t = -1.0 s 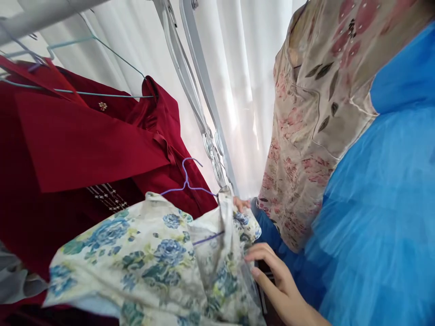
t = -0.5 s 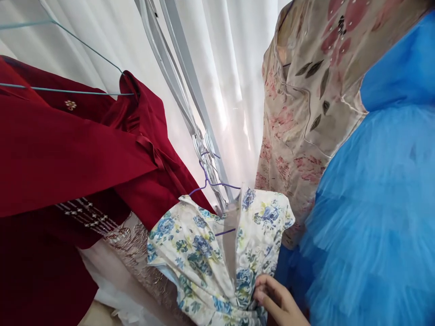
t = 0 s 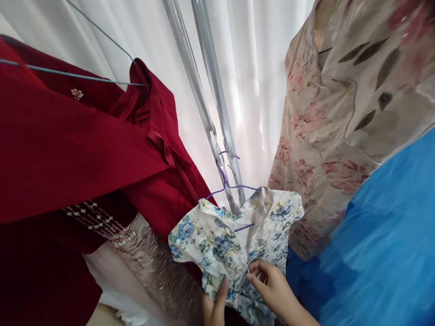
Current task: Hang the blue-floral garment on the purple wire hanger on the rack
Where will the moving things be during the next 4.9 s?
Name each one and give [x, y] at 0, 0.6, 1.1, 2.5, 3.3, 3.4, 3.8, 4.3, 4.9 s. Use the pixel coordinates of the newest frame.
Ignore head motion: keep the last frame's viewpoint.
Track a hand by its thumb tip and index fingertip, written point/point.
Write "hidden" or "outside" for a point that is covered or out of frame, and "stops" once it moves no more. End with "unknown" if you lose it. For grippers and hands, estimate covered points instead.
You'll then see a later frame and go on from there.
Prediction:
white dress with blue floral print: [235, 254] [235, 254] [237, 262] [245, 244] [226, 238] [229, 237] [240, 253] [251, 265] outside
right hand: [249, 275]/[249, 273] [252, 274]/[252, 282] [253, 289]/[256, 290] [258, 289]/[262, 299] [233, 211]/[233, 220] [235, 217]/[237, 226] [241, 231]/[245, 237] [248, 291]/[252, 299] outside

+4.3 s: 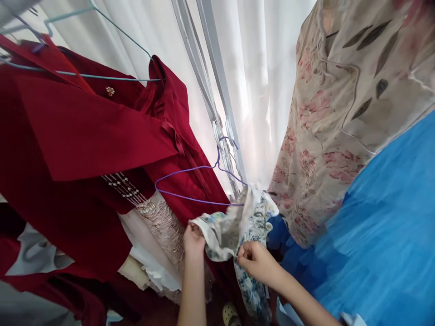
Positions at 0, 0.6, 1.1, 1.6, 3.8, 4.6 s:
white dress with blue floral print: [245, 237] [292, 310] [296, 251] [241, 223] [242, 238] [245, 225]
right hand: [240, 255]/[242, 261] [289, 315]/[289, 314] [321, 165]/[322, 175] [269, 167]/[264, 169] [260, 266]/[257, 256] [254, 267]/[256, 270]

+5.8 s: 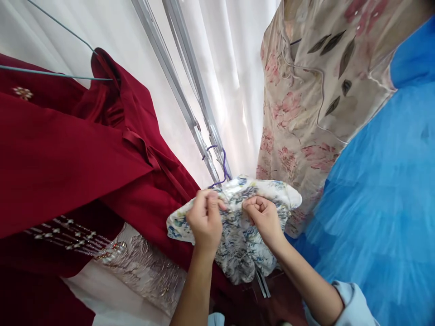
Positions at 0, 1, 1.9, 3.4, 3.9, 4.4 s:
white dress with blue floral print: [238, 226] [247, 236] [263, 234] [306, 286] [248, 275] [233, 250]
left hand: [213, 195]/[218, 197] [222, 196]/[228, 201] [169, 221]/[172, 225] [268, 294]/[262, 277] [204, 311]/[208, 309] [208, 207]/[205, 202]
right hand: [244, 205]/[246, 211] [237, 208]/[244, 215] [255, 265]/[261, 272] [310, 266]/[321, 273] [255, 209]/[257, 214] [251, 226]/[257, 231]

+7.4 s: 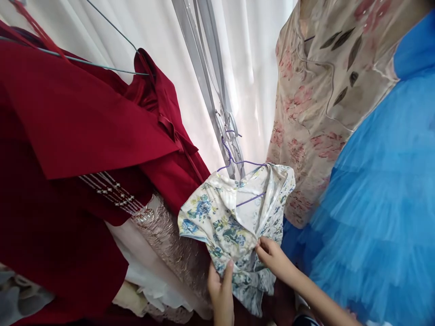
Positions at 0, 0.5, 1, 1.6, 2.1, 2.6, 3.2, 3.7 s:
white dress with blue floral print: [238, 228] [241, 217] [251, 224] [250, 218] [258, 203] [271, 274] [286, 260] [257, 226]
left hand: [228, 261]/[218, 253] [259, 255]/[262, 257] [263, 263]/[268, 265] [241, 183]/[242, 185] [178, 196]/[180, 201] [267, 241]/[269, 238] [237, 261]/[232, 264] [198, 195]/[199, 194]
right hand: [253, 245]/[260, 253] [256, 244]/[263, 256] [244, 176]/[242, 184] [246, 190]/[251, 197] [254, 233]/[260, 240] unknown

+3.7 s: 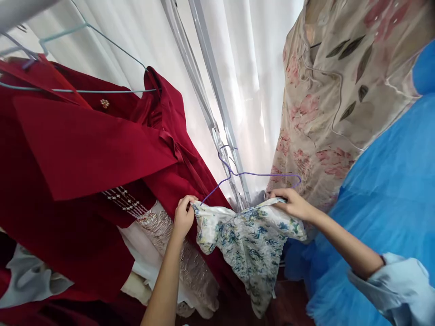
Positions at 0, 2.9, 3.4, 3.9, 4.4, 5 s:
white dress with blue floral print: [250, 243] [240, 233] [242, 227] [244, 223] [240, 216] [249, 218]
right hand: [275, 201]/[275, 205] [273, 269]/[266, 261] [264, 246]/[265, 255] [255, 253]/[259, 263] [244, 206]/[246, 212] [243, 186]/[246, 194]

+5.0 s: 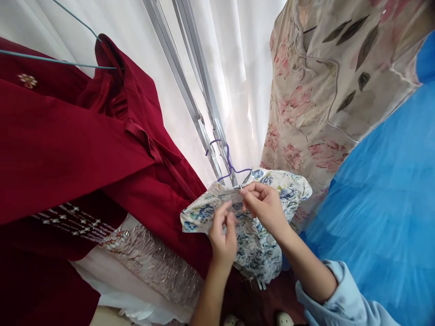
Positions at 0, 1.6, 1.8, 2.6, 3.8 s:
white dress with blue floral print: [248, 226] [279, 300] [283, 296] [296, 249] [247, 228]
left hand: [234, 217]/[234, 207] [288, 280]/[291, 290] [281, 279]/[281, 268] [265, 277]/[264, 272] [184, 189]/[184, 179]
right hand: [240, 190]/[243, 198] [260, 251]/[261, 282] unknown

